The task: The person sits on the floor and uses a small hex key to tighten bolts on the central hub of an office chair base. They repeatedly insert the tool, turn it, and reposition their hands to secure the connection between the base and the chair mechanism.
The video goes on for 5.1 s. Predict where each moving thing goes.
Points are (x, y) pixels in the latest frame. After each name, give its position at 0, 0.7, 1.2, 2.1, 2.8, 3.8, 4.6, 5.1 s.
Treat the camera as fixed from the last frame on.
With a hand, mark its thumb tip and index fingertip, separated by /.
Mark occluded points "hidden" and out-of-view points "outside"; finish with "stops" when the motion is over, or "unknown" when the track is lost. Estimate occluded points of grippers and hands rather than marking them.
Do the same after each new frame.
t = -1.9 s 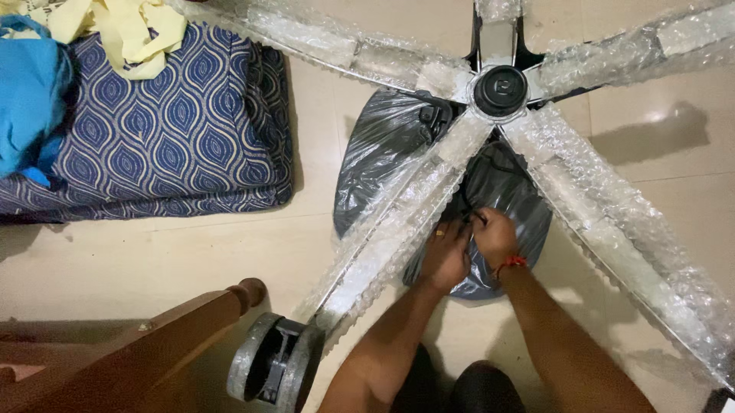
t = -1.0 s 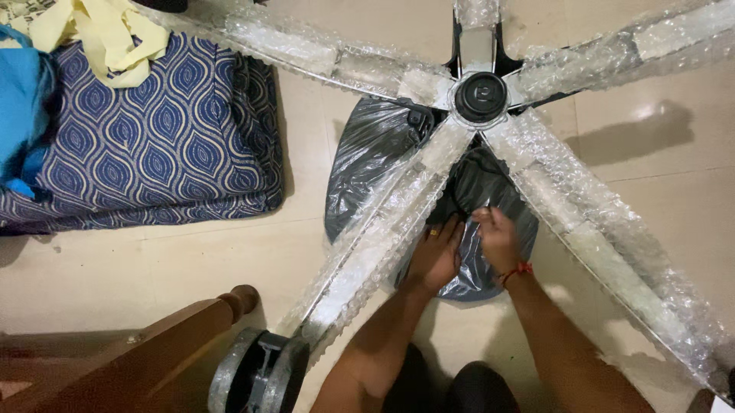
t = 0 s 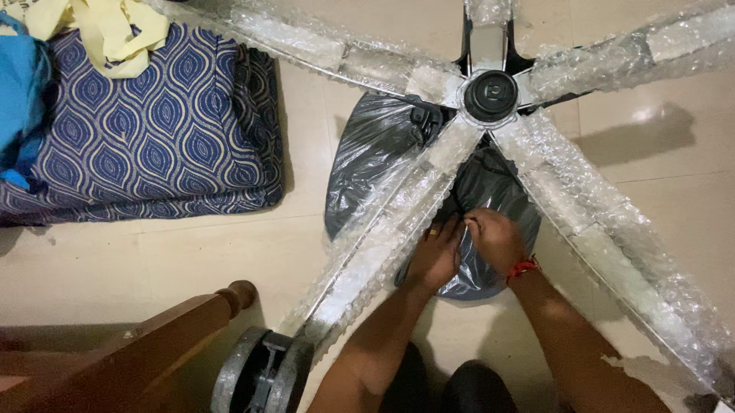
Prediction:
left hand: (457, 249)/(462, 219) (455, 248)/(462, 219) (454, 247)/(461, 219) (455, 230)/(456, 210) (455, 228)/(451, 209) (452, 270)/(453, 236) stops
right hand: (467, 221)/(468, 216) (469, 220)/(470, 215) (464, 220)/(466, 215) (461, 223)/(465, 216) (462, 214)/(474, 197) (467, 215)/(465, 208) (470, 221)/(468, 225) (466, 206)/(467, 206)

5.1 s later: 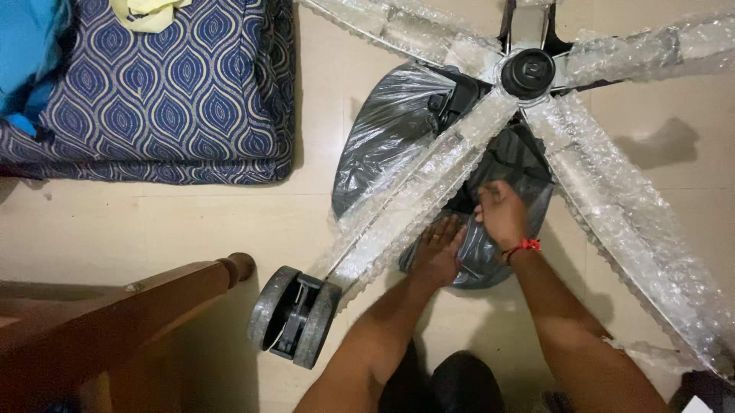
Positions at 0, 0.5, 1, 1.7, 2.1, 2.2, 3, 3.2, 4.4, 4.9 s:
small black hex key: (478, 202) (478, 208) (480, 215) (465, 204) (495, 206) (496, 203) (493, 197) (482, 210) (472, 206) (465, 198)
left hand: (458, 262)/(462, 227) (458, 261)/(463, 227) (461, 251)/(464, 224) (462, 230)/(463, 202) (463, 236)/(465, 209) (462, 238)/(465, 212) (455, 233)/(466, 211) (458, 236)/(466, 211) (472, 234)/(466, 207) (469, 235)/(464, 206)
right hand: (480, 192)/(480, 193) (482, 204)/(483, 204) (492, 216)/(491, 217) (474, 207)/(470, 205) (505, 211)/(495, 204) (505, 212)/(497, 205) (503, 211)/(502, 199) (494, 215)/(492, 207) (479, 209)/(474, 206) (473, 199)/(473, 192)

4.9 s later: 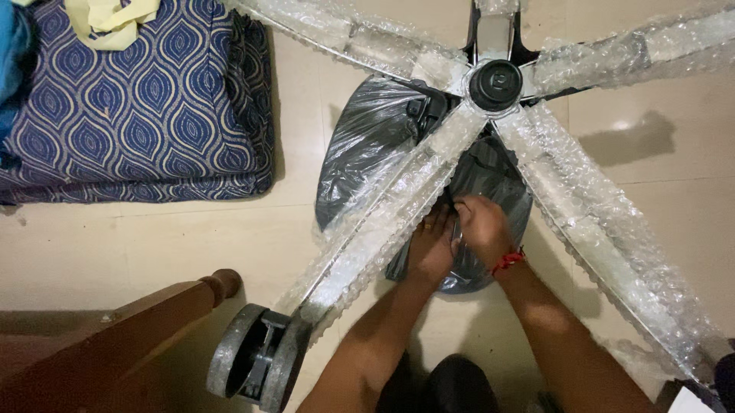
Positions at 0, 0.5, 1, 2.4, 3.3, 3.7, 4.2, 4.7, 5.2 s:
left hand: (457, 241)/(451, 210) (459, 241)/(453, 212) (460, 243)/(455, 211) (456, 242)/(450, 210) (455, 244)/(453, 212) (442, 242)/(454, 214) (443, 239)/(456, 219) (444, 237)/(454, 222) (440, 242)/(445, 213)
right hand: (459, 205)/(459, 198) (461, 213)/(465, 210) (464, 212)/(458, 205) (468, 211)/(461, 212) (465, 215)/(467, 207) (459, 213)/(463, 213) stops

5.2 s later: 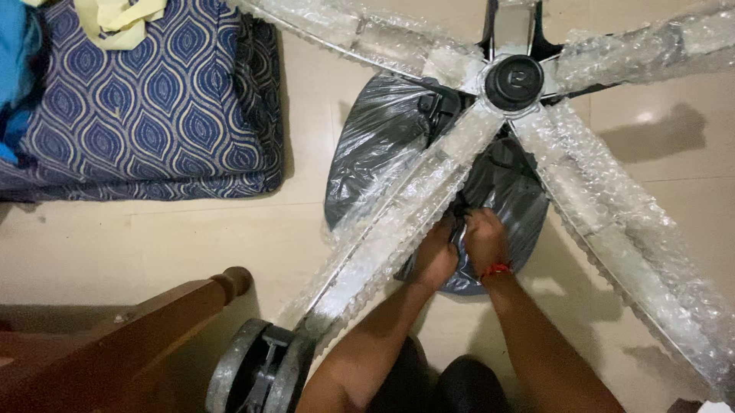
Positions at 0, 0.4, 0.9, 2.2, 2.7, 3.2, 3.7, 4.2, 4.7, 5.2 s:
small black hex key: (463, 209) (464, 211) (469, 235) (486, 237) (475, 205) (470, 201) (472, 210) (465, 210) stops
left hand: (446, 244)/(451, 215) (460, 228)/(460, 207) (464, 249)/(465, 232) (421, 241)/(422, 233) (387, 192)/(386, 183) (394, 189)/(392, 176) (393, 192)/(390, 177) (397, 194)/(392, 177) (397, 196)/(392, 180) (405, 219)/(403, 197)
right hand: (470, 217)/(467, 213) (468, 221)/(470, 216) (472, 240)/(474, 234) (477, 250)/(482, 246) (469, 213)/(477, 208) (466, 211)/(472, 206) (465, 222)/(469, 215) (467, 218)/(465, 212) (468, 222)/(456, 207) (469, 215)/(470, 217)

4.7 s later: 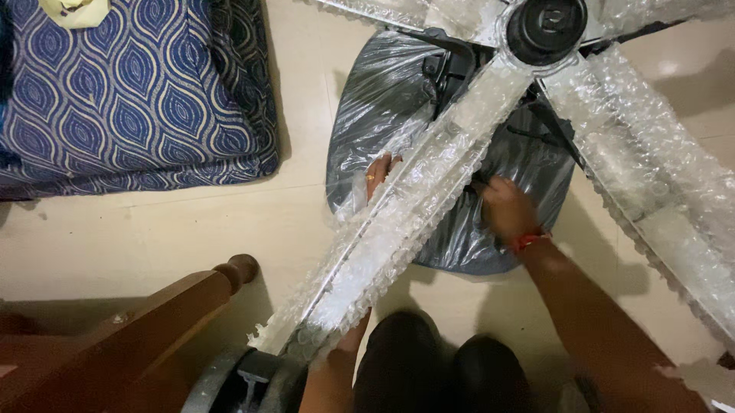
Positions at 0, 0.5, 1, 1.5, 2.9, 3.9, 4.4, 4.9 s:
left hand: (406, 175)/(400, 156) (416, 200)/(414, 176) (466, 213)/(472, 193) (472, 213)/(478, 191) (478, 215)/(485, 193) (475, 222)/(480, 192) (463, 215)/(472, 184) (451, 215)/(464, 181)
right hand: (487, 200)/(473, 184) (487, 192)/(489, 194) (491, 196)/(481, 183) (492, 200)/(479, 176) (495, 196)/(497, 191) (482, 190)/(489, 190) (474, 184)/(474, 184) (469, 198)/(466, 189)

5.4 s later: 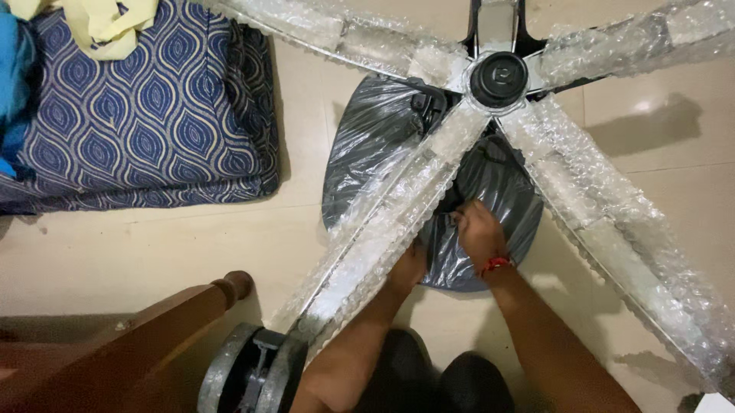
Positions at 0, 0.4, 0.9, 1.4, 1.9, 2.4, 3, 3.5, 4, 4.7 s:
small black hex key: (455, 211) (459, 206) (468, 203) (488, 210) (473, 209) (466, 209) (460, 209) stops
left hand: (416, 247)/(419, 226) (424, 232)/(426, 219) (448, 252)/(446, 223) (469, 253)/(464, 219) (467, 253)/(464, 220) (467, 255)/(464, 219) stops
right hand: (462, 214)/(461, 213) (467, 218)/(460, 209) (477, 216)/(469, 207) (499, 214)/(498, 209) (481, 214)/(483, 212) (472, 217)/(475, 214) (464, 210)/(460, 209) (461, 203)/(471, 205) (466, 201)/(474, 197) (469, 216)/(466, 206)

